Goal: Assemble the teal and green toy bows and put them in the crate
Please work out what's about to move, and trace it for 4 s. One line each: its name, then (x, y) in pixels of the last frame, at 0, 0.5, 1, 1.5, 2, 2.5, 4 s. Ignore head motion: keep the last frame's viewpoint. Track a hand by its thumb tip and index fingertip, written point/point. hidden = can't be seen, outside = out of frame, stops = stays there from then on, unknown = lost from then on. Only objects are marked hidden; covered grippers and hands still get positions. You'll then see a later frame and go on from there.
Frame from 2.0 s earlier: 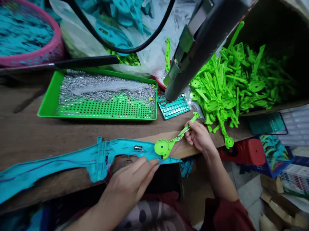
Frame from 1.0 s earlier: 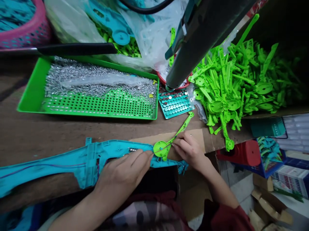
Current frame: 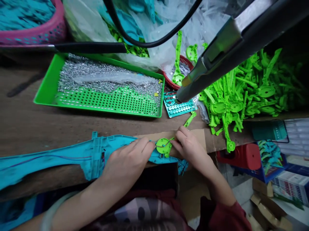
teal toy bow body with wires: (94, 155) (94, 155) (94, 155) (88, 150) (95, 171) (93, 158) (93, 158)
green bow tip lower half: (171, 141) (174, 138) (175, 138) (178, 137) (176, 136) (176, 137) (176, 139)
left hand: (145, 146)/(148, 154) (141, 148)/(147, 153) (142, 146)/(147, 153) (146, 145)/(145, 151) (148, 144)/(141, 152) (145, 139)/(144, 144) (128, 185)/(140, 185)
right hand: (172, 139)/(175, 143) (180, 146)/(174, 141) (180, 148)/(174, 139) (158, 155)/(152, 147) (158, 155)/(155, 153) (156, 157)/(152, 152) (143, 179)/(140, 184)

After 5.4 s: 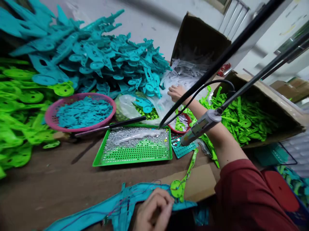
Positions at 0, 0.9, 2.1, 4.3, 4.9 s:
green bow tip lower half: (186, 178) (186, 178) (187, 175) (188, 171) (196, 155)
clear plastic blade insert: hidden outside (193, 173) (198, 176) (198, 182)
green bow tip cover half: hidden hidden hidden (238, 115) (208, 218)
left hand: (163, 195)/(162, 209) outside (180, 199)/(185, 186) (190, 198)/(193, 178) outside/(195, 213)
right hand: (172, 94)/(171, 97) outside/(213, 225) (191, 173)/(192, 177) (251, 133)/(251, 133) outside/(199, 228)

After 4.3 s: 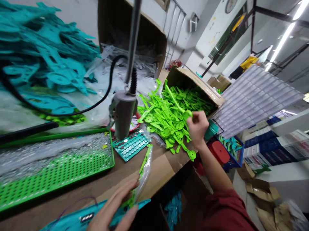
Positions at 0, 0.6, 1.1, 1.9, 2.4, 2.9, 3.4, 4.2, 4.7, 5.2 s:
green bow tip lower half: (141, 173) (148, 153) (148, 153) (148, 153) (148, 153) hidden hidden hidden hidden hidden
clear plastic blade insert: (144, 175) (144, 181) (144, 181) (144, 181) (144, 181) (144, 181) (144, 181) (145, 187) (148, 181) (148, 181)
green bow tip cover half: (178, 105) (153, 213) (142, 175) (138, 179) (137, 178) (135, 180) (135, 182) (136, 182) (140, 179) (138, 182)
left hand: (133, 205)/(138, 180) outside/(140, 217) (118, 221)/(106, 201) (118, 221)/(126, 202) (114, 222)/(125, 203) (108, 226)/(117, 210) (109, 224)/(115, 211) (114, 228)/(136, 203) (118, 224)/(135, 201) (119, 225)/(133, 204)
right hand: (188, 119)/(189, 118) outside (131, 211)/(130, 183) (124, 214)/(124, 188) (124, 210)/(126, 187) (129, 215)/(121, 192) (130, 215)/(122, 192) (136, 200)/(132, 184) (159, 133)/(161, 150) (149, 152)/(145, 162)

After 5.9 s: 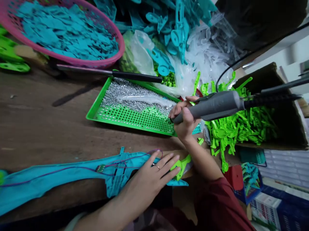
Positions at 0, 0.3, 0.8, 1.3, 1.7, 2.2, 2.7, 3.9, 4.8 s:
green bow tip cover half: (184, 162) (183, 162) (190, 157) (194, 156) (189, 158) (186, 159) stops
grey hanging electric screwdriver: (210, 107) (209, 107) (281, 155) (242, 140) (252, 138) (216, 117) (211, 117) (254, 136) (254, 132)
right hand: (183, 106)/(187, 99) (181, 107)/(185, 101) (250, 140)/(256, 133) (226, 133)/(227, 131) (228, 134)/(229, 123) (189, 117)/(190, 111) (189, 117)/(190, 110) (222, 141)/(220, 126) (219, 134)/(219, 120)

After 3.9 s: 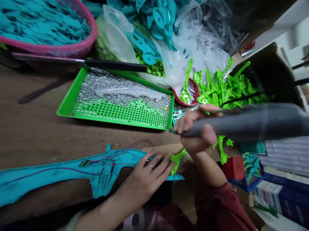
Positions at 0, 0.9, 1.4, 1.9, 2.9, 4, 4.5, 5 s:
teal toy bow body with wires: (104, 169) (104, 169) (104, 169) (104, 169) (109, 171) (107, 186) (111, 178) (107, 183)
green bow tip cover half: (180, 156) (177, 157) (183, 157) (183, 157) (194, 168) stops
grey hanging electric screwdriver: (246, 124) (239, 116) (256, 211) hidden outside stops
left hand: (164, 175)/(174, 165) (160, 176)/(169, 165) (163, 174)/(171, 166) (163, 176)/(170, 167) (76, 193)/(94, 172) (102, 197)/(114, 190) (116, 173)/(118, 169) (119, 164)/(116, 159)
right hand: (209, 132)/(207, 116) (204, 124)/(205, 108) (223, 206)/(223, 176) (197, 199)/(201, 176) outside (132, 170)/(124, 172) (133, 159)/(131, 162) (114, 177)/(113, 159)

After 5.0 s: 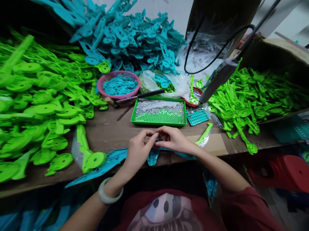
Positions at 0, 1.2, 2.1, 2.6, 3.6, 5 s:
teal toy bow body with wires: (153, 153) (153, 146) (150, 147) stops
left hand: (157, 135)/(155, 136) (157, 157)/(160, 153) (157, 161)/(159, 153) (157, 161)/(159, 154) (155, 162)/(159, 153) (153, 163)/(159, 156)
right hand: (156, 144)/(154, 135) (160, 136)/(156, 141) (160, 141)/(159, 143) (160, 144)/(158, 149) (158, 147)/(161, 150) (160, 141)/(161, 144)

